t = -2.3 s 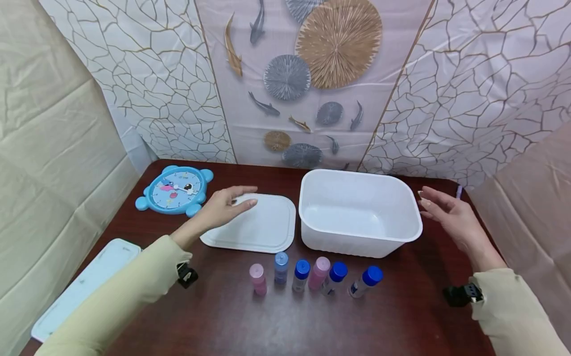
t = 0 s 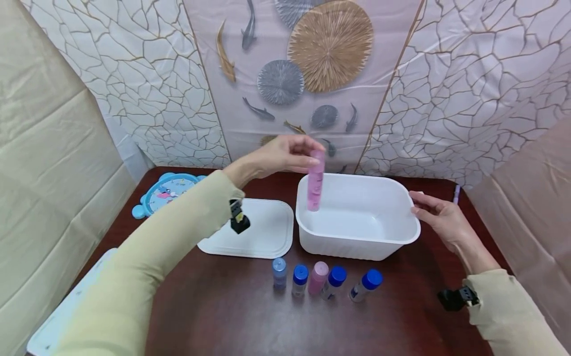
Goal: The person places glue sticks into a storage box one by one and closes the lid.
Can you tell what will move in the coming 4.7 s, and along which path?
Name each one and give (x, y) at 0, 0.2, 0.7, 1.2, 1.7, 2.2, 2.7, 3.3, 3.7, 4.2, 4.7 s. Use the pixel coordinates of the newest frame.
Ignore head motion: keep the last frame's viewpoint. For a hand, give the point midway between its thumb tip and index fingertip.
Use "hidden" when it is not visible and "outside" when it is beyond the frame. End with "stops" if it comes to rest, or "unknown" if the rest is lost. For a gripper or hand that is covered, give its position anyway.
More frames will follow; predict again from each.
pink glue stick: (315, 181) (344, 184) (367, 199) (371, 208) (376, 207) (379, 213) (380, 215) (384, 210) stops
left hand: (324, 159) (351, 165) (378, 184) (382, 193) (386, 195) (389, 202) (389, 205) (395, 185) (326, 225) (289, 265) (288, 264)

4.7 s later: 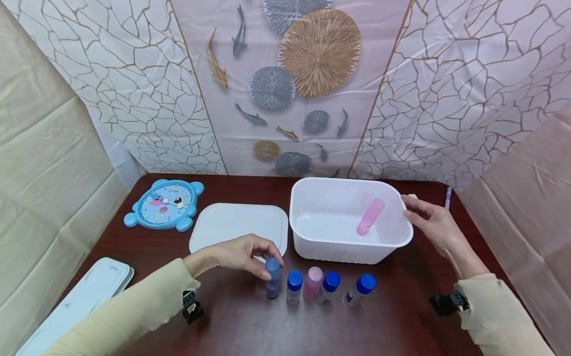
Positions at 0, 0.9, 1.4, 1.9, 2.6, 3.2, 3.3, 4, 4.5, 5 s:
light blue glue stick: (273, 278) (359, 209) (370, 227) (378, 232) stops
clear glue stick with blue cap: (294, 286) (294, 286) (294, 286) (294, 286) (294, 286) (294, 286) (294, 286) (294, 286) (289, 260) (321, 192)
left hand: (282, 269) (366, 196) (382, 221) (390, 230) (386, 217) (311, 256) (305, 261) (302, 283) (300, 242) (330, 179)

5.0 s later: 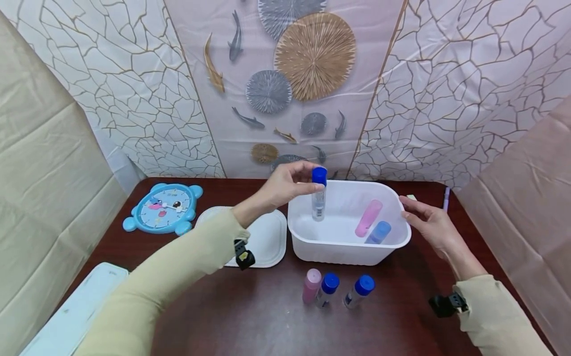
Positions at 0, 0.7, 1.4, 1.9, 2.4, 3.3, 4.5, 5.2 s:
clear glue stick with blue cap: (319, 194) (345, 208) stops
pink glue stick: (311, 285) (311, 285) (311, 285) (311, 285) (311, 285) (312, 285) (341, 223) (350, 229)
left hand: (327, 180) (354, 199) (354, 202) (352, 194) (323, 240) (321, 279) (352, 212) (361, 225)

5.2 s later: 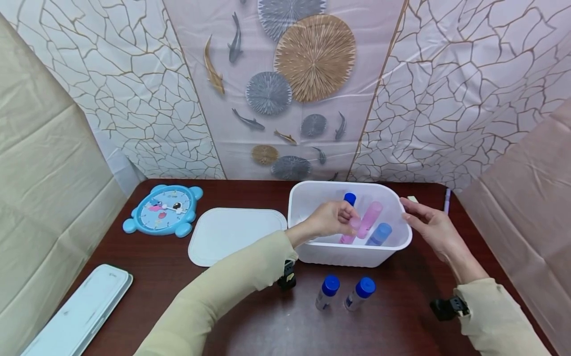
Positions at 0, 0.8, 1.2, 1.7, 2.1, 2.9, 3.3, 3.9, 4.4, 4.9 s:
clear glue stick with blue cap: (327, 292) (327, 292) (327, 292) (327, 292) (326, 287) (321, 211) (320, 211) (318, 213) stops
left hand: (361, 227) (358, 218) (342, 269) (339, 288) (340, 271) (331, 192) (332, 198) (330, 205) (329, 208) (329, 200)

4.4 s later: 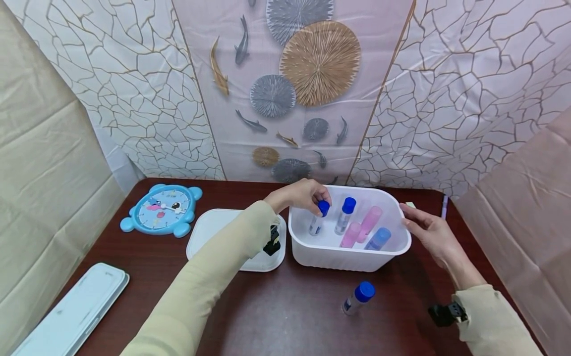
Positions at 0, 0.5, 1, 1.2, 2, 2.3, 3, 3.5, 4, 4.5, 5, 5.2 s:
clear glue stick with blue cap: (359, 298) (359, 298) (359, 298) (359, 298) (360, 297) (361, 302) (329, 207) (320, 226) (320, 230) (321, 233) (316, 234) (316, 234)
left hand: (330, 211) (329, 203) (338, 211) (355, 248) (374, 295) (375, 297) (340, 193) (331, 218) (331, 227) (330, 231) (330, 222) (309, 208)

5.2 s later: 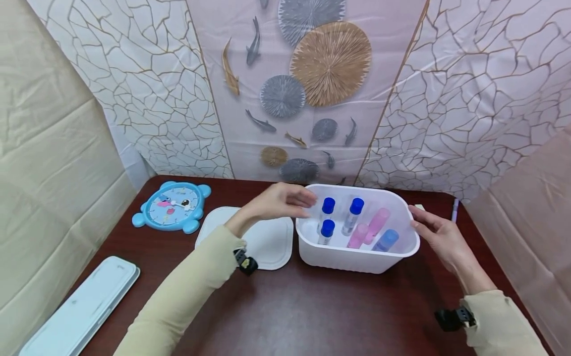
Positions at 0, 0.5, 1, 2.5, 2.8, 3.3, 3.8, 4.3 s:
white plastic box lid: (246, 237) (246, 237) (246, 237) (243, 243) (241, 239) (234, 208) (244, 205) (256, 197)
left hand: (317, 207) (228, 212) (202, 233) (201, 242) (199, 239) (191, 222) (196, 212) (203, 199)
right hand: (415, 213) (414, 213) (414, 213) (419, 211) (431, 200) (361, 201) (310, 207) (320, 205)

